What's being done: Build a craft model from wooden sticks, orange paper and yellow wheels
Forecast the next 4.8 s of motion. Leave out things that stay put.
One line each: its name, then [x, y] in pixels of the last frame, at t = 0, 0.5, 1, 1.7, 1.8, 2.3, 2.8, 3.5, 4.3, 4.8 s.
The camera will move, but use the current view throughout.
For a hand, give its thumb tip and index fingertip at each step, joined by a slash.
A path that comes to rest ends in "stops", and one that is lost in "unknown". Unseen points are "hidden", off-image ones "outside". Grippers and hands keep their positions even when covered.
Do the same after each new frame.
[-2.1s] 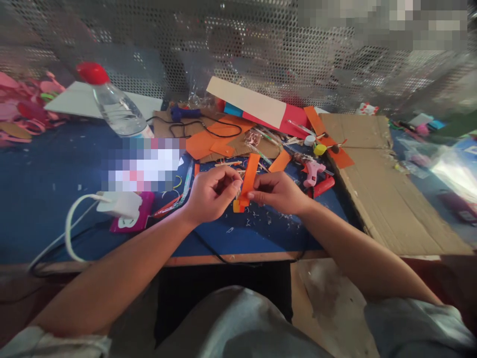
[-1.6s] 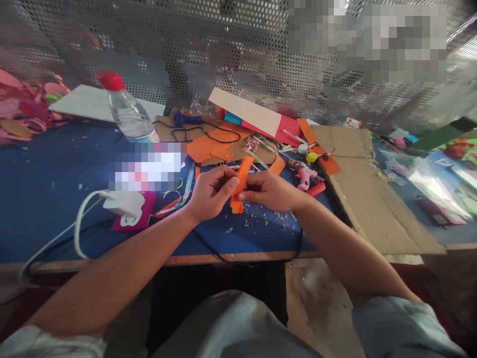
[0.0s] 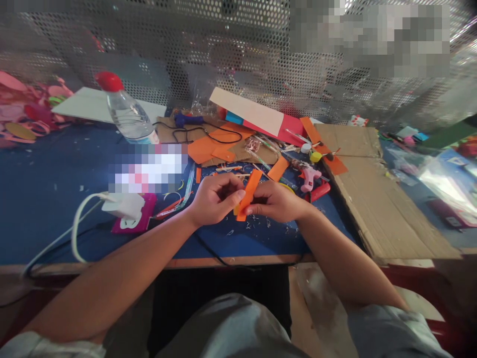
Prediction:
orange paper strip: [249, 194] [249, 198] [248, 191] [247, 193] [249, 192] [251, 189] [248, 187] [243, 185] [245, 183] [247, 172]
left hand: [246, 192]/[240, 197] [244, 200]/[243, 200] [244, 195]/[240, 197] [248, 198]/[240, 201] [247, 197]/[241, 200] [248, 194]/[241, 197] [240, 189]/[234, 192] [242, 194]/[236, 173] [235, 170]/[231, 178] [229, 167]/[216, 166]
right hand: [243, 217]/[245, 213] [243, 221]/[240, 214] [245, 195]/[251, 193] [241, 198]/[253, 187] [246, 194]/[255, 185] [249, 200]/[252, 183] [251, 188]/[259, 154] [248, 190]/[252, 164] [259, 178]/[261, 163] [262, 176]/[261, 166]

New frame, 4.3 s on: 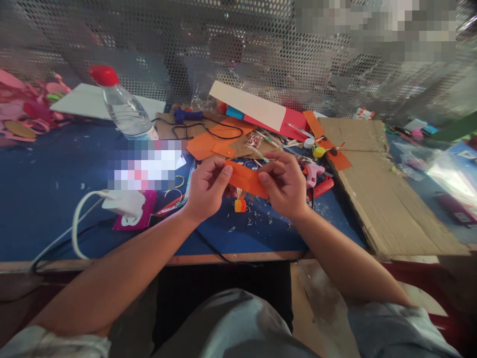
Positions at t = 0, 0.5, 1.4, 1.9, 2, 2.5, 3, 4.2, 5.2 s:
orange paper strip: [246, 179] [248, 168] [248, 170] [249, 172] [249, 174] [248, 173] [247, 172] [249, 178] [251, 181]
left hand: [235, 166]/[232, 174] [229, 163]/[216, 162] [244, 179]/[238, 162] [245, 181]/[243, 168] [245, 181]/[244, 170] [244, 180]/[243, 172] [249, 182]/[243, 166] [250, 181]/[244, 174] [251, 183]/[247, 179]
right hand: [260, 174]/[262, 158] [263, 171]/[262, 162] [251, 180]/[253, 163] [251, 179]/[250, 167] [250, 180]/[248, 167] [252, 177]/[247, 168] [251, 178]/[248, 172] [252, 178]/[252, 181] [250, 180]/[250, 181]

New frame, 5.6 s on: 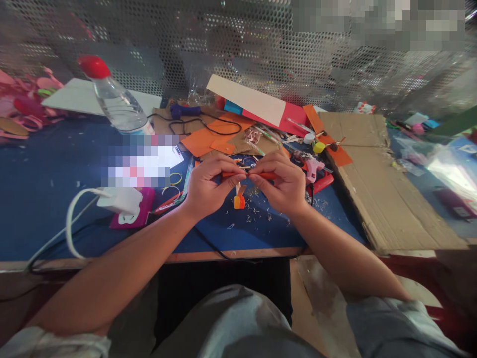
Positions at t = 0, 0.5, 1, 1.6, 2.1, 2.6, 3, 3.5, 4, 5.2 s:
orange paper strip: [248, 175] [247, 172] [247, 170] [247, 163] [244, 161] [239, 158] [242, 173] [237, 169] [239, 175] [234, 157]
left hand: [248, 179]/[244, 174] [245, 174]/[241, 172] [243, 170]/[238, 169] [232, 160]/[228, 160] [224, 153]/[223, 155] [231, 164]/[221, 145] [241, 165]/[236, 173] [220, 148]/[224, 166] [242, 165]/[236, 169] [244, 180]/[241, 174]
right hand: [248, 175]/[249, 176] [251, 175]/[252, 175] [255, 172]/[255, 172] [260, 165]/[261, 167] [263, 162]/[265, 164] [260, 166]/[263, 167] [252, 174]/[253, 176] [251, 171]/[257, 180] [245, 180]/[250, 185] [250, 164]/[253, 174]

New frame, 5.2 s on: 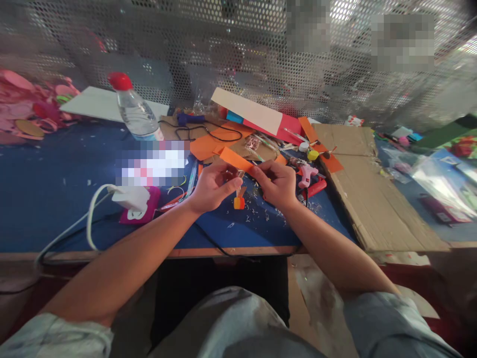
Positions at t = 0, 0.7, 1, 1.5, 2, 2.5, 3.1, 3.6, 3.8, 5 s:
orange paper strip: [236, 160] [213, 150] [214, 149] [214, 148] [208, 145] [211, 145] [212, 147] [213, 148] [216, 147] [230, 158]
red and yellow handled scissors: [264, 184] [264, 184] [264, 186] [252, 158] hidden [236, 176] [241, 181] [239, 180] [241, 180] [248, 180]
left hand: [245, 180]/[243, 176] [220, 149]/[219, 162] [219, 149]/[216, 161] [214, 149]/[212, 161] [209, 149]/[209, 158] [211, 150]/[212, 159] [211, 149]/[211, 158] [214, 148]/[212, 160] [217, 149]/[216, 162] [233, 157]/[229, 171]
right hand: [251, 167]/[253, 176] [278, 194]/[271, 178] [277, 193]/[268, 177] [275, 168]/[259, 163] [299, 173]/[252, 188] [280, 199]/[244, 206] [277, 201]/[250, 206] [279, 199]/[246, 200] [279, 199]/[246, 202] [265, 189]/[240, 198]

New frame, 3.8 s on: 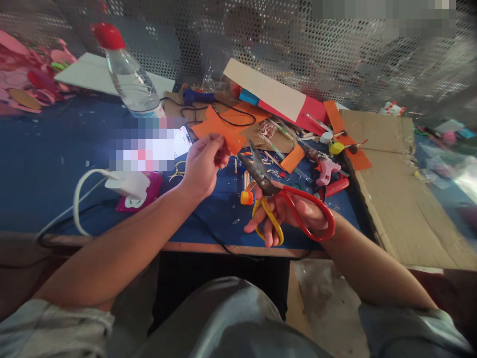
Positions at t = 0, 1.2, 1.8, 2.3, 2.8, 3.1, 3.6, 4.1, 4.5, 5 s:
orange paper strip: [224, 130] [241, 145] [241, 144] [240, 144] [240, 143] [240, 143] [238, 141] [236, 140] [233, 142] [233, 150]
red and yellow handled scissors: [271, 190] [265, 186] [264, 185] [263, 185] [261, 185] [260, 185] [260, 185] [258, 185] [257, 188] [256, 189]
left hand: [226, 132]/[224, 148] [244, 144]/[238, 160] [243, 142]/[236, 159] [243, 141]/[236, 159] [242, 143]/[234, 159] [243, 143]/[233, 158] [241, 144]/[235, 159] [242, 139]/[231, 156] [233, 128]/[228, 151] [234, 131]/[224, 152]
right hand: [301, 203]/[256, 199] [281, 187]/[249, 194] [280, 186]/[248, 190] [277, 190]/[247, 192] [273, 194]/[249, 193] [271, 195]/[248, 193] [267, 198]/[248, 194] [265, 198]/[247, 194] [262, 200]/[244, 195] [263, 201]/[245, 199]

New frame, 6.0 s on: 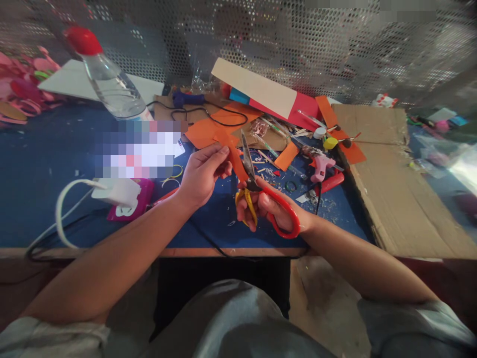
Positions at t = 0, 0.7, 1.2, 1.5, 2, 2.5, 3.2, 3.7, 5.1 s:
red and yellow handled scissors: [253, 185] [254, 183] [254, 183] [253, 182] [253, 182] [254, 181] [257, 180] [257, 180] [282, 160]
left hand: [237, 148]/[233, 160] [242, 151]/[232, 166] [242, 150]/[233, 166] [241, 150]/[233, 165] [241, 149]/[233, 167] [242, 149]/[233, 168] [251, 161]/[242, 178] [251, 161]/[241, 179] [243, 155]/[233, 161]
right hand: [258, 195]/[240, 193] [263, 189]/[238, 190] [264, 188]/[244, 192] [262, 189]/[242, 192] [259, 191]/[241, 192] [261, 188]/[241, 191] [265, 185]/[242, 183] [263, 186]/[240, 183] [287, 165]/[289, 150]

